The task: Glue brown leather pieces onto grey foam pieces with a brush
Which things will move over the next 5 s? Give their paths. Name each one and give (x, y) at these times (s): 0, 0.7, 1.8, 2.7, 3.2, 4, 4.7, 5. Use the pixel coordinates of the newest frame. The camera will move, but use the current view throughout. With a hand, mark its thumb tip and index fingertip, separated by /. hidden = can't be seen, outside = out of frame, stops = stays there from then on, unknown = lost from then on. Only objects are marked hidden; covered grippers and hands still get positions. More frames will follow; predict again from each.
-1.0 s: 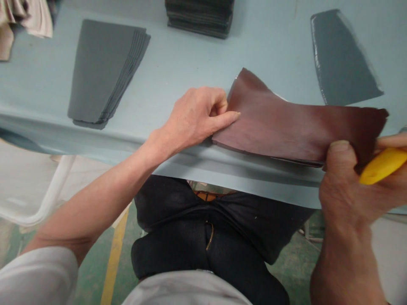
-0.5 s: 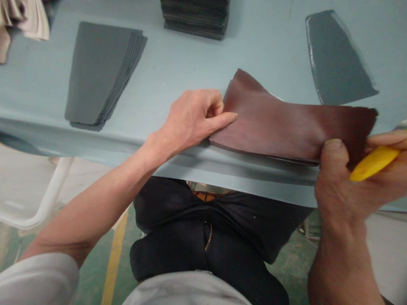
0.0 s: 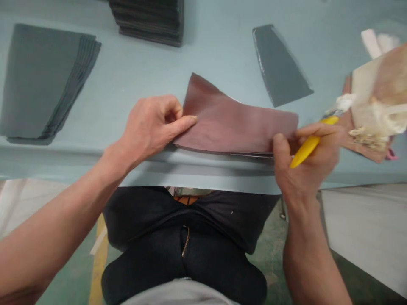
brown leather piece: (235, 125) (217, 122) (217, 120) (217, 121) (216, 121) (235, 128) stops
yellow-handled glue brush: (317, 136) (313, 126) (310, 130) (307, 132) (304, 131) (308, 136) stops
right hand: (274, 139)/(293, 137) (274, 140)/(289, 133) (274, 141)/(287, 134) (274, 141)/(286, 135) (276, 142)/(286, 135) (268, 146)/(292, 141) (263, 145)/(293, 140) (264, 145)/(293, 141)

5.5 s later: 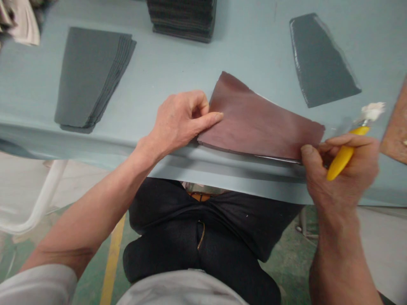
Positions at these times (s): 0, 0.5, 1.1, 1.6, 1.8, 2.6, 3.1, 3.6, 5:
brown leather piece: (258, 123) (250, 123) (249, 124) (255, 122) (257, 121) (269, 123) (269, 123) (269, 123) (262, 123)
yellow-handled glue brush: (353, 141) (362, 144) outside outside (387, 143) (268, 150) (261, 149) (263, 149) (267, 143)
left hand: (219, 116)/(199, 124) (218, 116)/(203, 111) (218, 113)/(202, 111) (213, 116)/(202, 110) (215, 115)/(202, 111) (239, 147)/(251, 129) (245, 120)/(247, 88) (250, 134)/(269, 131) (231, 129)/(227, 129)
right hand: (298, 152)/(330, 144) (307, 146)/(328, 144) (341, 141)/(361, 145) (335, 138)/(356, 142) (310, 143)/(333, 145) (238, 154)/(242, 154) (235, 155)/(239, 156) (237, 155)/(239, 158) (246, 154)/(241, 153)

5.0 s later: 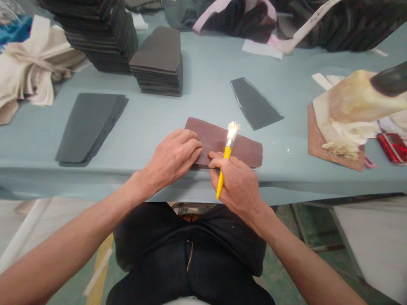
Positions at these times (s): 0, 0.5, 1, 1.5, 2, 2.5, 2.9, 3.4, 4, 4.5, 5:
yellow-handled glue brush: (226, 158) (245, 135) (250, 128) (253, 123) (257, 118) (258, 117) (264, 118) (227, 130) (238, 138) (252, 143) (294, 152)
left hand: (200, 152)/(200, 152) (200, 153)/(201, 150) (195, 153)/(201, 147) (208, 159)/(214, 151) (212, 151)/(213, 145) (219, 147)/(213, 142) (220, 147)/(215, 140) (215, 150)/(225, 134) (211, 150)/(222, 130) (216, 148)/(220, 128) (223, 150)/(222, 130)
right hand: (214, 169)/(210, 168) (218, 155)/(227, 144) (224, 145)/(231, 137) (224, 139)/(234, 131) (228, 129)/(240, 124) (233, 131)/(239, 122) (244, 130)/(245, 123) (203, 136)/(209, 127) (212, 142)/(223, 132) (229, 144)/(242, 135) (253, 165)/(269, 156)

